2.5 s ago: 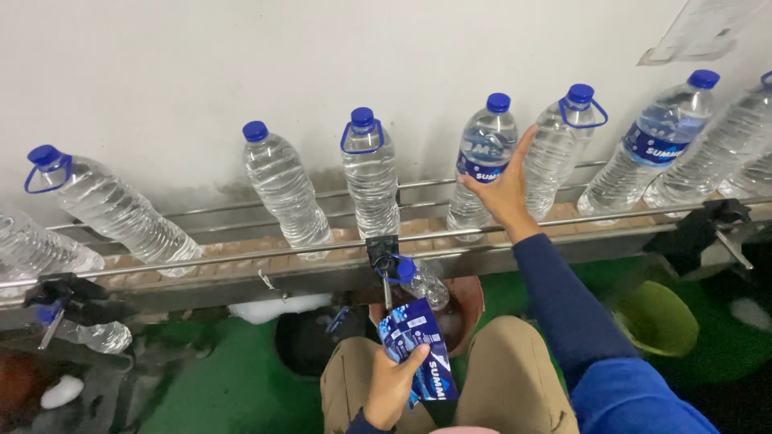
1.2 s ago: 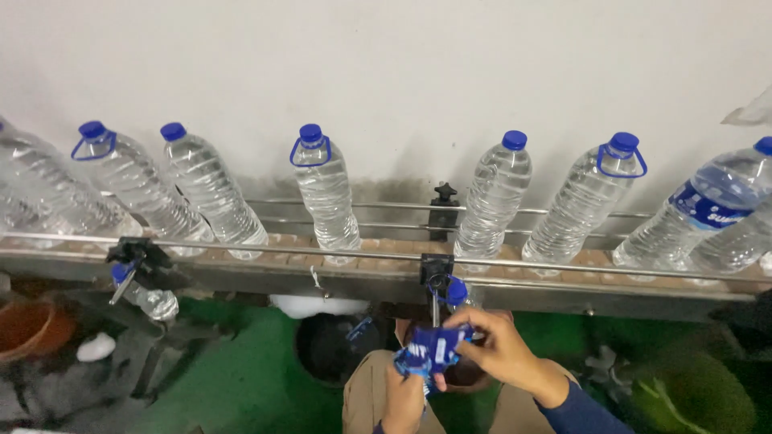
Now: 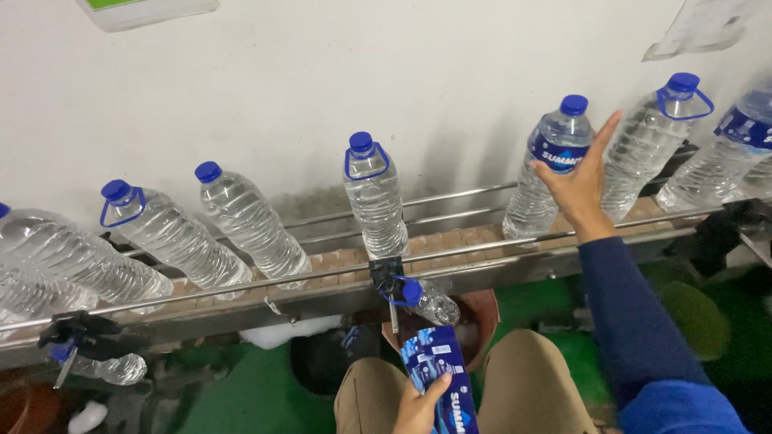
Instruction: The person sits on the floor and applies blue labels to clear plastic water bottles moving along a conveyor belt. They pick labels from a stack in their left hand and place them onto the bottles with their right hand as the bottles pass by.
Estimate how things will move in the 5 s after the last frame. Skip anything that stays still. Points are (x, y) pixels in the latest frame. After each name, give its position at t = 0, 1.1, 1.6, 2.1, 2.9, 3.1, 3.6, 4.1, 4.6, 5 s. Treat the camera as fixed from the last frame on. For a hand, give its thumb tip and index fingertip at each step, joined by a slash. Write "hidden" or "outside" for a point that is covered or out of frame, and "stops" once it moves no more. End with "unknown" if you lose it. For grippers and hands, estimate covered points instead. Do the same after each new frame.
stack of blue labels: (440, 376) (401, 368) (414, 386) (402, 372) (395, 395) (388, 392) (397, 390) (324, 378) (370, 397) (387, 392)
blue sleeve label: (558, 147) (657, 157) (657, 157) hidden hidden hidden hidden hidden hidden hidden
blue sleeve label: hidden (390, 284) (388, 157) (519, 184) (519, 184) (519, 184) (519, 184) (519, 184) hidden hidden
blue sleeve label: hidden hidden hidden hidden (314, 156) (334, 166) (408, 205) (451, 228) stops
blue sleeve label: hidden hidden hidden hidden hidden hidden hidden (324, 398) (307, 154) (337, 168)
left hand: (447, 368)/(442, 362) (394, 351)/(414, 339) (417, 377)/(412, 365) (412, 360)/(397, 347) (394, 379)/(405, 360) (391, 378)/(394, 370) (409, 379)/(399, 364) (359, 375)/(347, 363) (365, 387)/(380, 366) (386, 382)/(387, 374)
right hand: (529, 161)/(623, 113) (426, 265)/(420, 261) (389, 164)/(413, 105) (429, 226)/(508, 168) (331, 158)/(338, 131) (348, 163)/(371, 102) (413, 214)/(488, 154) (367, 424)/(354, 411) (326, 160)/(334, 154) (350, 184)/(377, 113)

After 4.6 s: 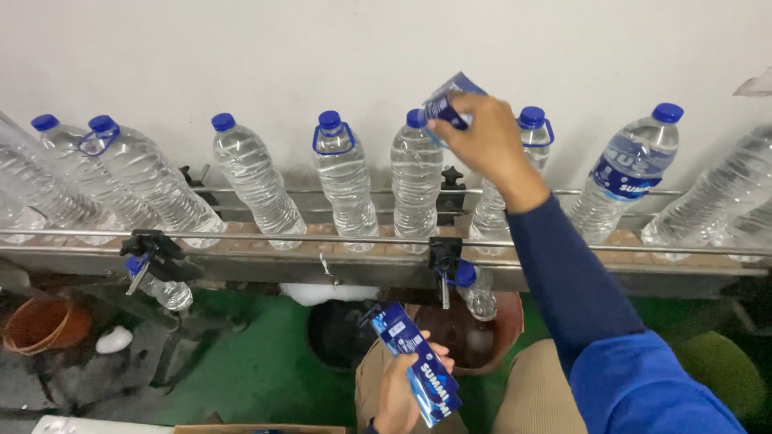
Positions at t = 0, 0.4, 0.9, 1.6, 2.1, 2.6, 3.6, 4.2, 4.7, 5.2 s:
stack of blue labels: (416, 362) (431, 361) (442, 365) (434, 344) (390, 334) (432, 341) (470, 356) (468, 368) (477, 355) (487, 376)
blue sleeve label: (450, 102) (457, 126) (521, 144) outside outside outside outside outside hidden hidden
blue sleeve label: hidden hidden hidden hidden (472, 338) (583, 180) (683, 126) outside stops
blue sleeve label: hidden hidden hidden hidden hidden hidden hidden (453, 330) (506, 294) (628, 127)
left hand: (414, 350)/(428, 335) (433, 351)/(430, 345) (445, 346)/(431, 329) (450, 339)/(424, 321) (421, 329)/(405, 317) (427, 327)/(445, 321) (480, 350)/(476, 345) (474, 333)/(470, 333) (485, 328)/(490, 328) (480, 361)/(479, 340)
right hand: (427, 124)/(432, 120) (440, 152)/(478, 87) (497, 159)/(563, 95) (545, 206)/(643, 164) (439, 354)/(432, 337) (545, 178)/(549, 190) (620, 138)/(756, 100) (476, 352)/(473, 320) (532, 268)/(531, 274) (614, 107)/(650, 74)

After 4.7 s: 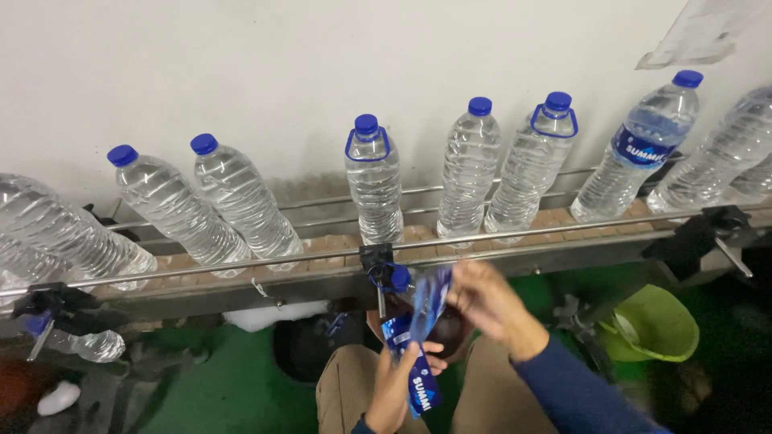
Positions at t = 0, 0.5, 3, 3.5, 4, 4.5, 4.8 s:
stack of blue labels: (413, 365) (430, 382) hidden hidden hidden hidden hidden
stack of blue labels: hidden hidden hidden hidden (283, 414) (411, 334) (397, 315)
blue sleeve label: (429, 301) (526, 121) hidden hidden hidden hidden hidden
blue sleeve label: hidden hidden (550, 126) (613, 143) (673, 170) stops
left hand: (416, 338)/(426, 334) (421, 369)/(421, 347) unknown
right hand: (451, 272)/(451, 278) (508, 104)/(539, 68) (550, 123)/(636, 79) (582, 145)/(693, 99) (426, 348)/(421, 302) (432, 350)/(430, 328) (461, 316)/(453, 308)

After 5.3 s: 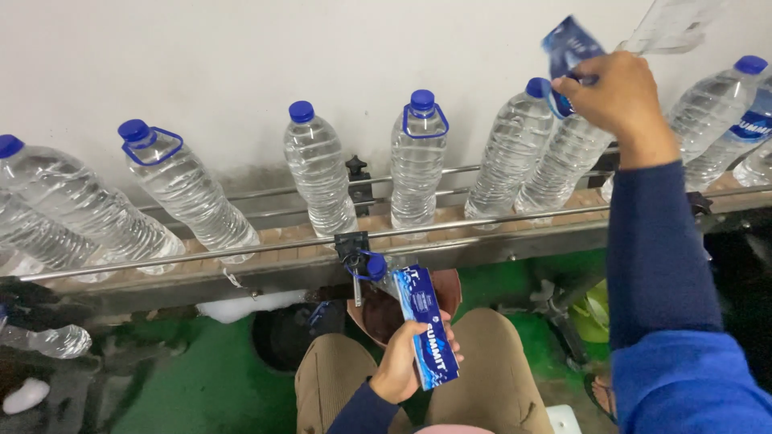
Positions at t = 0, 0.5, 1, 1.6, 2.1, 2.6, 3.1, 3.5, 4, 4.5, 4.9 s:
stack of blue labels: (426, 325) (411, 326) (407, 327) (407, 336) (358, 328) (337, 314) (410, 326) (405, 326) (397, 323) (362, 319) (335, 329)
blue sleeve label: (571, 60) (580, 93) (629, 102) (677, 131) (709, 124) hidden hidden hidden hidden hidden hidden
blue sleeve label: hidden hidden hidden hidden (395, 316) (361, 334) (441, 97) (454, 110) (519, 135) (554, 159) (554, 159)
blue sleeve label: hidden hidden hidden hidden hidden hidden hidden hidden hidden (381, 325) (306, 229)
left hand: (427, 322)/(448, 317) (425, 330)/(413, 314) (424, 334)/(407, 319) (427, 336)/(410, 317) (401, 327)/(373, 307) (379, 317)/(367, 303) (413, 322)/(432, 313) (417, 325)/(412, 307) (414, 326)/(403, 308) (385, 315)/(369, 297) (336, 322)/(360, 311)
right hand: (551, 83)/(564, 90) (564, 100)/(643, 41) (599, 110)/(723, 60) (635, 134)/(756, 111) (414, 321)/(416, 316) (422, 306)/(394, 296) (453, 92)/(463, 98) (460, 111)/(473, 74) (500, 142)/(593, 96) (399, 321)/(397, 278) (341, 186)/(353, 200)

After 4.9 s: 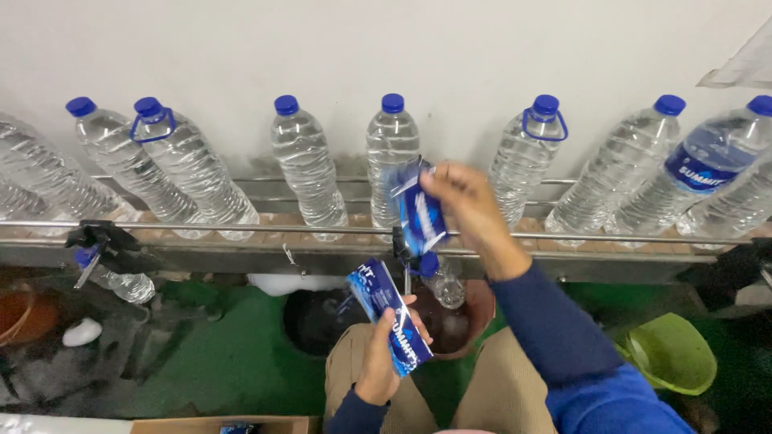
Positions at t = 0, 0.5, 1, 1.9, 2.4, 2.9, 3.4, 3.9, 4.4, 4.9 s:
stack of blue labels: (390, 316) (409, 328) (411, 318) (452, 331) (439, 320) (383, 309) (441, 333) (433, 325) (376, 313) (432, 334)
blue sleeve label: (416, 207) (442, 127) (499, 169) (683, 144) (683, 144) (683, 144) (683, 144) (683, 144) hidden hidden
blue sleeve label: hidden hidden hidden (536, 111) (585, 150) (684, 156) stops
blue sleeve label: hidden hidden hidden hidden hidden (455, 319) (501, 109) (541, 148) (733, 166) (733, 166)
blue sleeve label: hidden hidden hidden hidden hidden hidden hidden hidden (444, 322) (464, 105)
left hand: (392, 309)/(414, 303) (421, 327)/(410, 310) (431, 322)/(417, 303) (461, 333)/(464, 320) (458, 328)/(436, 306) (426, 313)/(409, 300) (449, 335)/(464, 326) (453, 329)/(432, 306) (419, 315)/(409, 306) (437, 333)/(454, 322)
right hand: (423, 178)/(432, 194) (432, 131)/(470, 77) (466, 201)/(548, 156) (500, 118)/(523, 82) (538, 165)/(635, 132) (457, 320)/(457, 314) (482, 111)/(497, 97) (513, 157)/(608, 117) (444, 328)/(446, 309) (440, 108)/(455, 97)

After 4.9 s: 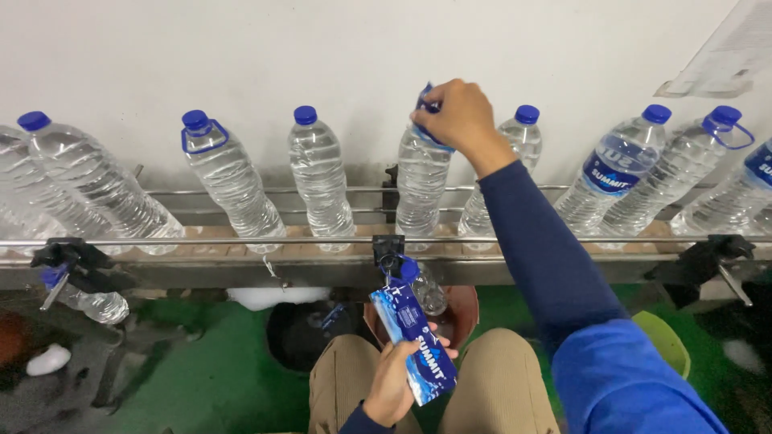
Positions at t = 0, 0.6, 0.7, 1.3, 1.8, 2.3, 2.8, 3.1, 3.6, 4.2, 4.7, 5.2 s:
stack of blue labels: (414, 340) (411, 331) (409, 334) (418, 329) (428, 339) (406, 328) (346, 332) (401, 330) (414, 337) (383, 322) (420, 340) (417, 339)
blue sleeve label: (431, 117) (484, 170) (500, 174) (720, 158) (720, 158) (720, 158) (720, 158) (720, 158) (720, 158) hidden hidden hidden
blue sleeve label: hidden hidden hidden (489, 207) (522, 128) (615, 166) (615, 166) (615, 166) (615, 166) (615, 166) (615, 166) hidden
blue sleeve label: hidden hidden hidden hidden hidden hidden (404, 324) (451, 158) (470, 129) (536, 173) stops
blue sleeve label: hidden hidden hidden hidden hidden hidden hidden hidden hidden (419, 323) (472, 99) (489, 129)
left hand: (418, 339)/(435, 328) (432, 337)/(411, 315) (430, 335)/(415, 314) (423, 324)/(437, 318) (441, 338)/(430, 321) (432, 332)/(408, 310) (382, 326)/(362, 310) (401, 328)/(421, 318) (426, 336)/(408, 316) (422, 323)/(402, 302) (425, 335)/(440, 325) (433, 341)/(417, 324)
right hand: (413, 119)/(427, 110) (460, 179)/(535, 145) (468, 188)/(546, 155) (481, 196)/(484, 208) (492, 140)/(557, 80) (474, 249)/(531, 201) (407, 336)/(407, 322) (437, 164)/(436, 164) (451, 146)/(510, 84) (437, 310)/(451, 260) (444, 120)/(464, 134) (466, 151)/(537, 93)

